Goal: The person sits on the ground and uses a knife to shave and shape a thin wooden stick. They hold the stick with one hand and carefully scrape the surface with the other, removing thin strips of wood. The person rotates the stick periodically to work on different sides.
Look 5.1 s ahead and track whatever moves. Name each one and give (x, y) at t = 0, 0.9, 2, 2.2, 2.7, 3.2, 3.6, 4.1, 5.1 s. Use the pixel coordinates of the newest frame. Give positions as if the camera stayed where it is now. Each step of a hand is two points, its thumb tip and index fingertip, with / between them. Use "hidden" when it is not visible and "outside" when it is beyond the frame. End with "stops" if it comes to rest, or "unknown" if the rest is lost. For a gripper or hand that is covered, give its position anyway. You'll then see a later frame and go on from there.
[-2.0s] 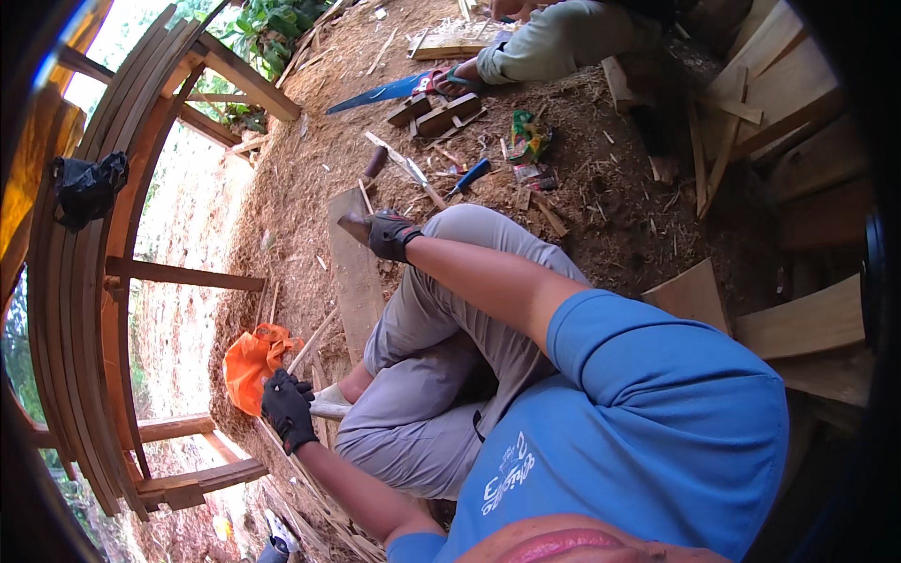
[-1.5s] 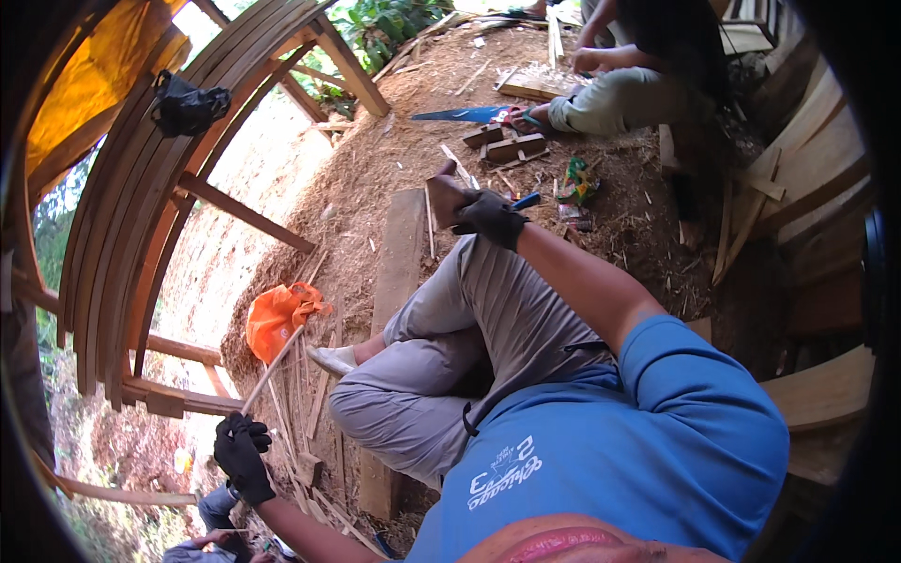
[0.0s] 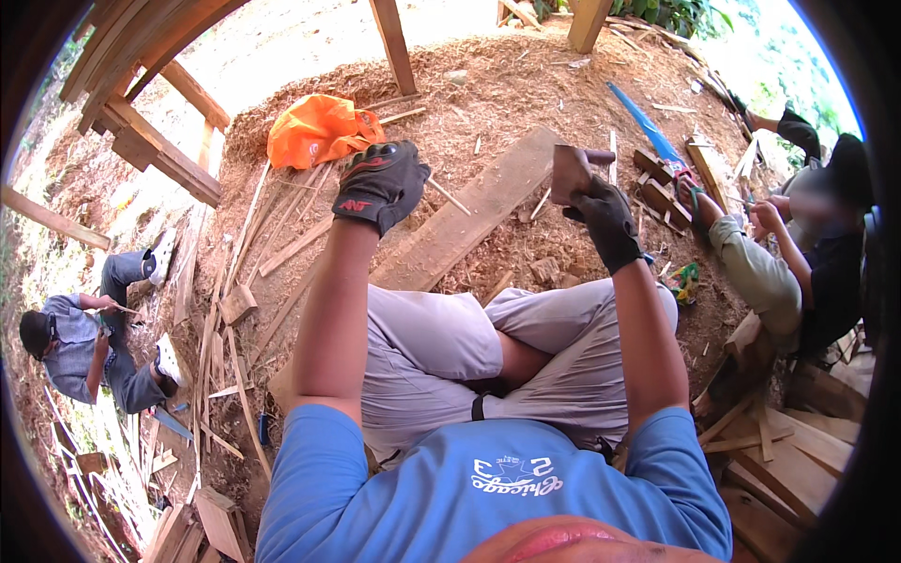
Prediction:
thin wooden stick: (427, 180) (449, 183) (447, 196) (443, 193) (431, 183) (437, 192) (438, 192) (430, 194) (429, 199)
broad-bladed knife: (570, 173) (475, 189) (472, 206) (465, 209) (487, 176) (486, 178) (465, 202) (429, 193) (446, 201)
left hand: (422, 169)/(408, 166) (434, 171)/(427, 173) (434, 188)/(407, 200) (434, 175)/(406, 197) (419, 166)/(394, 193) (426, 173)/(399, 195) (427, 172)/(404, 195) (424, 182)/(404, 198) (413, 191)/(409, 193)
right hand: (574, 192)/(566, 183) (486, 208)/(485, 203) (480, 221)/(472, 207) (478, 227)/(467, 212) (497, 199)/(492, 187) (497, 201)/(492, 191) (476, 221)/(465, 201) (456, 222)/(442, 193) (463, 220)/(444, 191)

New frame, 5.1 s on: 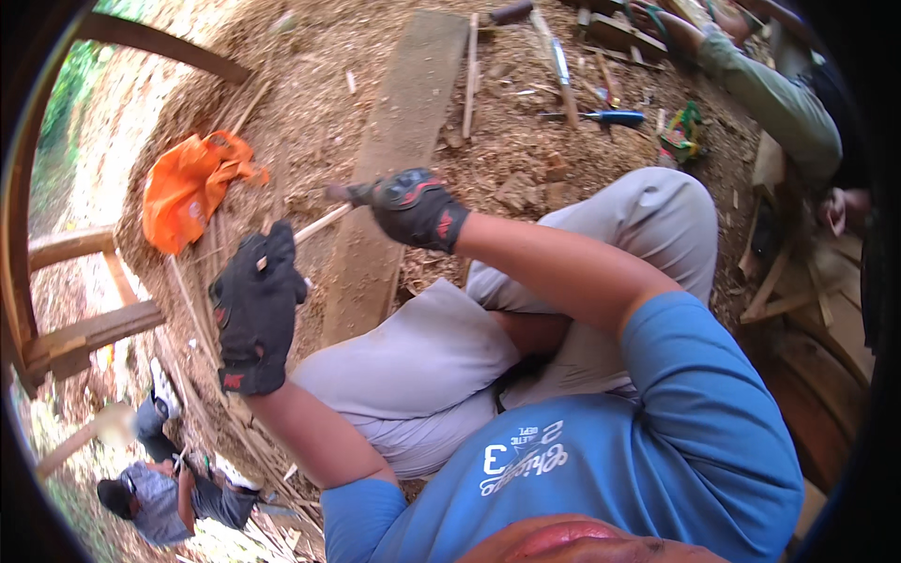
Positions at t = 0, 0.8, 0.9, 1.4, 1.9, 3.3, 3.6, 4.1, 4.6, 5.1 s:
thin wooden stick: (313, 228) (317, 226) (318, 224) (311, 215) (287, 211) (304, 212) (307, 212) (294, 218) (307, 203) (300, 208)
broad-bladed knife: (343, 194) (340, 183) (341, 185) (340, 185) (337, 175) (348, 178) (351, 179) (300, 191) (369, 163) (344, 183)
left hand: (285, 241)/(285, 238) (271, 232)/(276, 263) (273, 229)/(278, 258) (250, 217)/(260, 234) (241, 199)/(252, 219) (272, 201)/(285, 225) (272, 203)/(287, 225) (274, 205)/(286, 224) (277, 193)/(299, 217) (273, 179)/(297, 203)
right hand: (379, 201)/(333, 184) (378, 203)/(335, 188) (375, 202)/(352, 193) (365, 202)/(368, 200) (344, 186)/(336, 184) (368, 206)/(337, 187) (375, 203)/(342, 178) (357, 211)/(323, 182) (394, 185)/(386, 182) (382, 207)/(341, 172)

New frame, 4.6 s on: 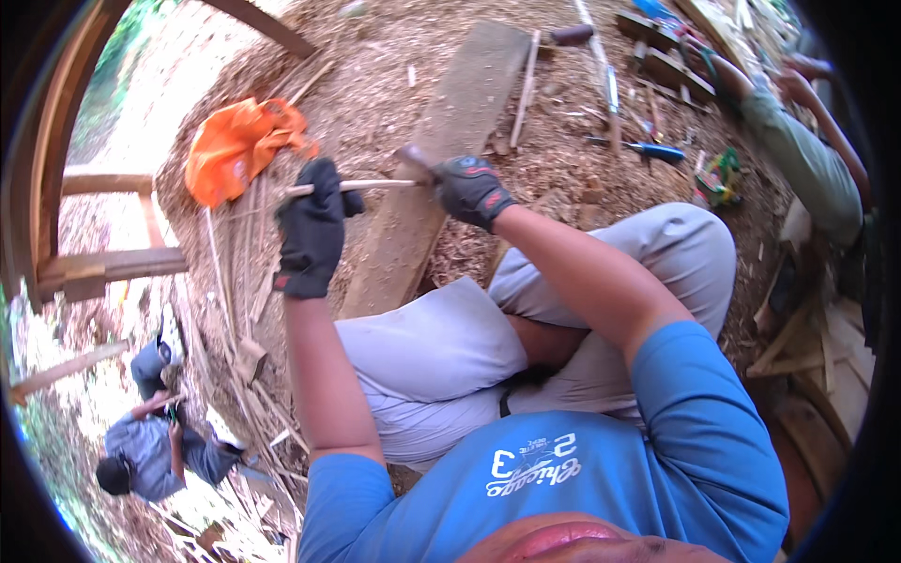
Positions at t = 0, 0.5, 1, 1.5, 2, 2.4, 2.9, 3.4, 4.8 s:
broad-bladed knife: (414, 159) (388, 173) (405, 173) (378, 164) (376, 173) (402, 174) (408, 173) (410, 176) (412, 181)
right hand: (434, 183)/(427, 179) (420, 201)/(387, 162) (422, 196)/(400, 172) (421, 203)/(390, 163) (420, 204)/(382, 161) (431, 198)/(394, 160) (437, 198)/(398, 162) (423, 206)/(406, 170) (422, 187)/(400, 174)

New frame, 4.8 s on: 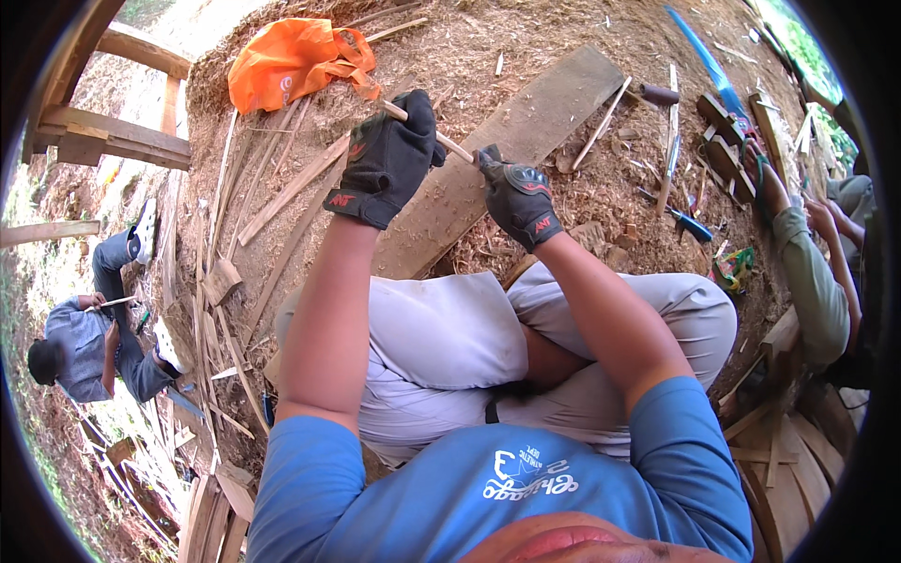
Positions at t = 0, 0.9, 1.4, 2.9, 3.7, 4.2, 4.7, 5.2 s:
thin wooden stick: (438, 137) (436, 137) (439, 137) (448, 149) (453, 151) (436, 143) (445, 141) (451, 143)
broad-bladed knife: (480, 158) (478, 155) (471, 146) (475, 152) (467, 150) (456, 142) (469, 142) (474, 146)
left hand: (433, 93)/(428, 134) (429, 96)/(426, 134) (453, 104)/(414, 143) (377, 66)/(391, 131) (384, 63)/(395, 127) (354, 66)/(377, 123) (388, 82)/(418, 102) (420, 85)/(427, 119)
right hand: (488, 168)/(471, 147) (494, 173)/(479, 154) (478, 170)/(470, 138) (480, 173)/(470, 145) (481, 173)/(471, 146) (471, 174)/(462, 137) (473, 172)/(469, 138) (478, 174)/(474, 142)

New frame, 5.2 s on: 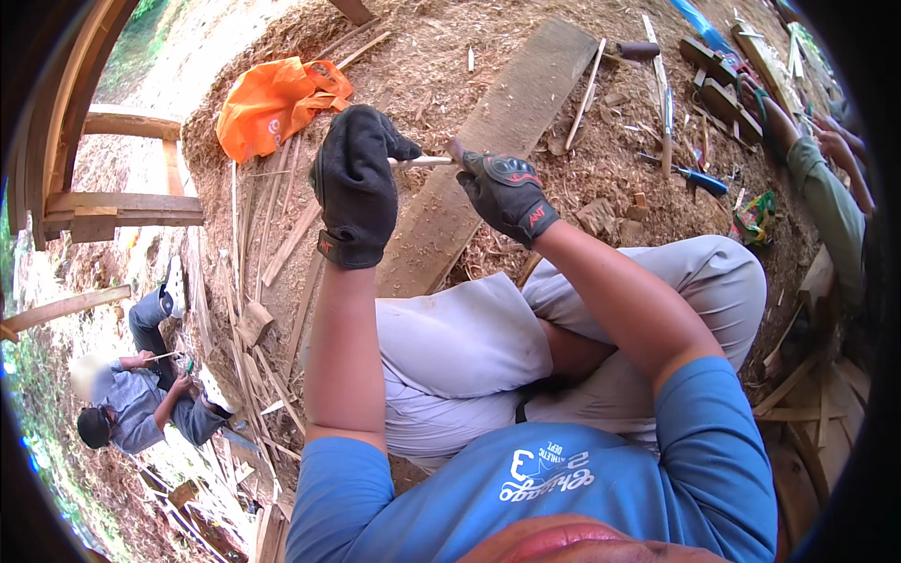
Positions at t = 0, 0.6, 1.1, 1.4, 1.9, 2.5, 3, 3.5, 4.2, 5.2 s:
thin wooden stick: (415, 162) (413, 159) (417, 159) (410, 160) (408, 181) (405, 186) (395, 178) (395, 181) (406, 183) (417, 179)
broad-bladed knife: (458, 151) (426, 152) (467, 156) (466, 155) (477, 125) (473, 140) (471, 142) (455, 177) (428, 171) (445, 173)
left hand: (366, 115)/(387, 143) (316, 116)/(356, 153) (322, 115)/(357, 160) (312, 120)/(345, 165) (303, 128)/(337, 157) (289, 145)/(334, 119) (283, 149)/(324, 119) (299, 151)/(331, 112) (316, 148)/(347, 103) (330, 140)/(354, 84)
right hand: (468, 178)/(457, 147) (452, 175)/(431, 147) (469, 170)/(456, 146) (473, 169)/(456, 149) (490, 144)/(481, 127) (483, 160)/(481, 156) (479, 159)/(480, 159) (466, 188)/(451, 174) (442, 191)/(426, 172) (453, 191)/(436, 173)

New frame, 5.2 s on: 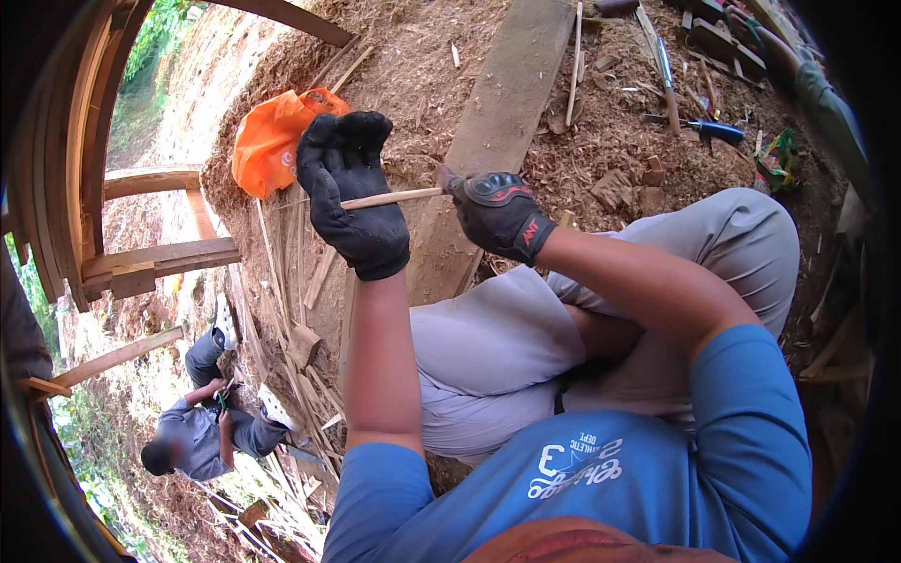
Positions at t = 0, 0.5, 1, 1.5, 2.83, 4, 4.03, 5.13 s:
thin wooden stick: (404, 196) (400, 198) (398, 197) (405, 197) (374, 211) (389, 205) (381, 206) (383, 200)
broad-bladed knife: (445, 177) (453, 178) (450, 179) (441, 180) (389, 195) (411, 187) (396, 192) (448, 165)
left hand: (312, 180)/(325, 121) (308, 183)/(335, 129) (307, 183)/(338, 128) (303, 189)/(340, 143) (307, 195)/(333, 153) (302, 191)/(319, 150) (302, 193)/(319, 152) (294, 185)/(317, 167)
right hand: (456, 193)/(438, 179) (455, 189)/(447, 186) (459, 189)/(442, 179) (458, 208)/(439, 174) (432, 219)/(398, 185) (441, 214)/(413, 177) (430, 223)/(399, 184) (463, 193)/(451, 169)

